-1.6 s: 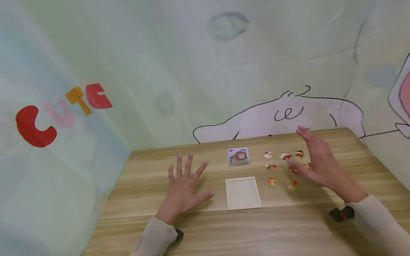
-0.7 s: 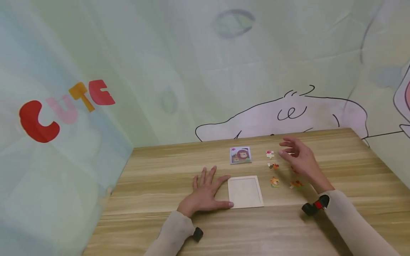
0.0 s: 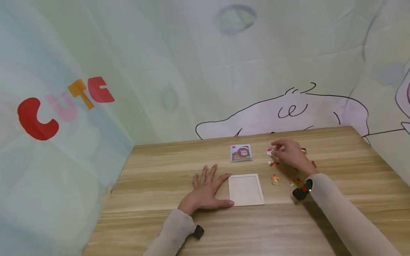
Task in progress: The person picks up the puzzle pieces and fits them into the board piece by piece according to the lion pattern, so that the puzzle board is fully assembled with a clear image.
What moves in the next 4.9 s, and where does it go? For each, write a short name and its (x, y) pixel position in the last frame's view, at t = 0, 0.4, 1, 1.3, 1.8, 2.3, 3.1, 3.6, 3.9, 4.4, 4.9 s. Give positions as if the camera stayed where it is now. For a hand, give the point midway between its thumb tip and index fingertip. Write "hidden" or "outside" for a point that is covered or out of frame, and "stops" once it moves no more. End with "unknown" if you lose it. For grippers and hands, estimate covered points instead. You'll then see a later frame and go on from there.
white puzzle piece with pink mark: (270, 151) (270, 151) (270, 150) (270, 150) (260, 157) (242, 174) (235, 178) stops
right hand: (263, 149) (262, 150) (263, 149) (263, 149) (254, 156) (237, 172) (229, 176) (229, 176) (229, 174) (229, 173) (246, 154)

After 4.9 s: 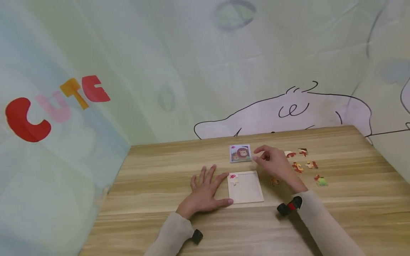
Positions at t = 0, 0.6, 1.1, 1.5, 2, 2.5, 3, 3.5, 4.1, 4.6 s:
white puzzle piece with red mane arc: (290, 154) (290, 154) (289, 153) (288, 153) (279, 150) (269, 153) (260, 160) (251, 170) (243, 178) (242, 178)
right hand: (246, 155) (278, 149) (280, 153) (281, 152) (272, 149) (264, 151) (255, 157) (244, 166) (237, 173) (236, 173)

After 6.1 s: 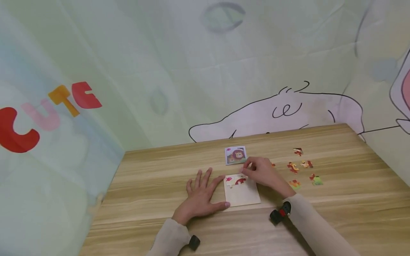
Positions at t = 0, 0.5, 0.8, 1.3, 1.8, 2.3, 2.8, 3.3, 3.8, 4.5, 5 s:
puzzle piece with dark green corner: (298, 151) (298, 151) (298, 151) (298, 151) (297, 151) (281, 150) (266, 153) (256, 165) (250, 176) (247, 179) (247, 179)
right hand: (234, 169) (260, 151) (278, 147) (292, 149) (291, 150) (277, 147) (262, 151) (251, 161) (245, 170) (240, 174) (239, 175)

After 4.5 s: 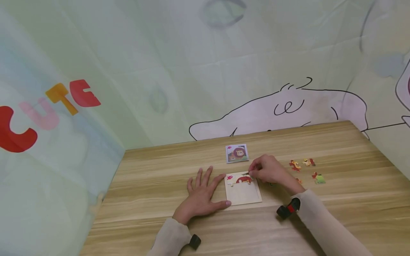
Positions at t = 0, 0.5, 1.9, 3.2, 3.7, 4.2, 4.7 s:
orange and green puzzle piece with white tab: hidden hidden (270, 163) (261, 166) (248, 175) (237, 187) (234, 189)
right hand: (241, 173) (240, 173) (262, 162) (254, 164) (242, 172) (230, 182) (226, 184)

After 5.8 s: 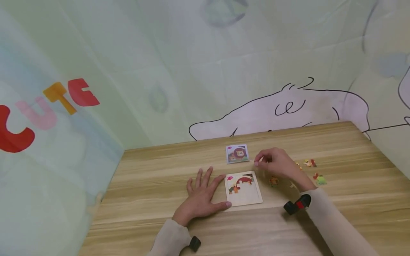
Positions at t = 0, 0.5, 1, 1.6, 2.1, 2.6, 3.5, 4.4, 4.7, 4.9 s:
red and yellow lion face puzzle piece: (296, 166) (296, 166) (296, 166) (296, 166) (295, 165) (290, 164) (276, 171) (259, 178) (251, 181) (246, 184)
right hand: (247, 163) (265, 159) (276, 159) (282, 163) (283, 163) (276, 158) (263, 163) (249, 171) (242, 174) (238, 177)

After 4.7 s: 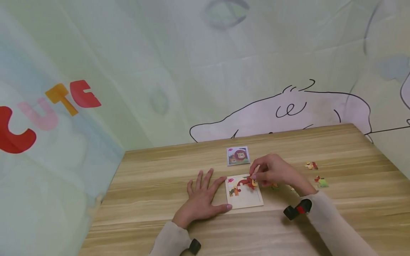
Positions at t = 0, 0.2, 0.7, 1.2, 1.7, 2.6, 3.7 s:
red and yellow lion face puzzle piece: (252, 183) (247, 187) (242, 190) stops
right hand: (243, 176) (238, 180) (233, 183) (232, 182) (238, 173) (264, 160) (304, 164)

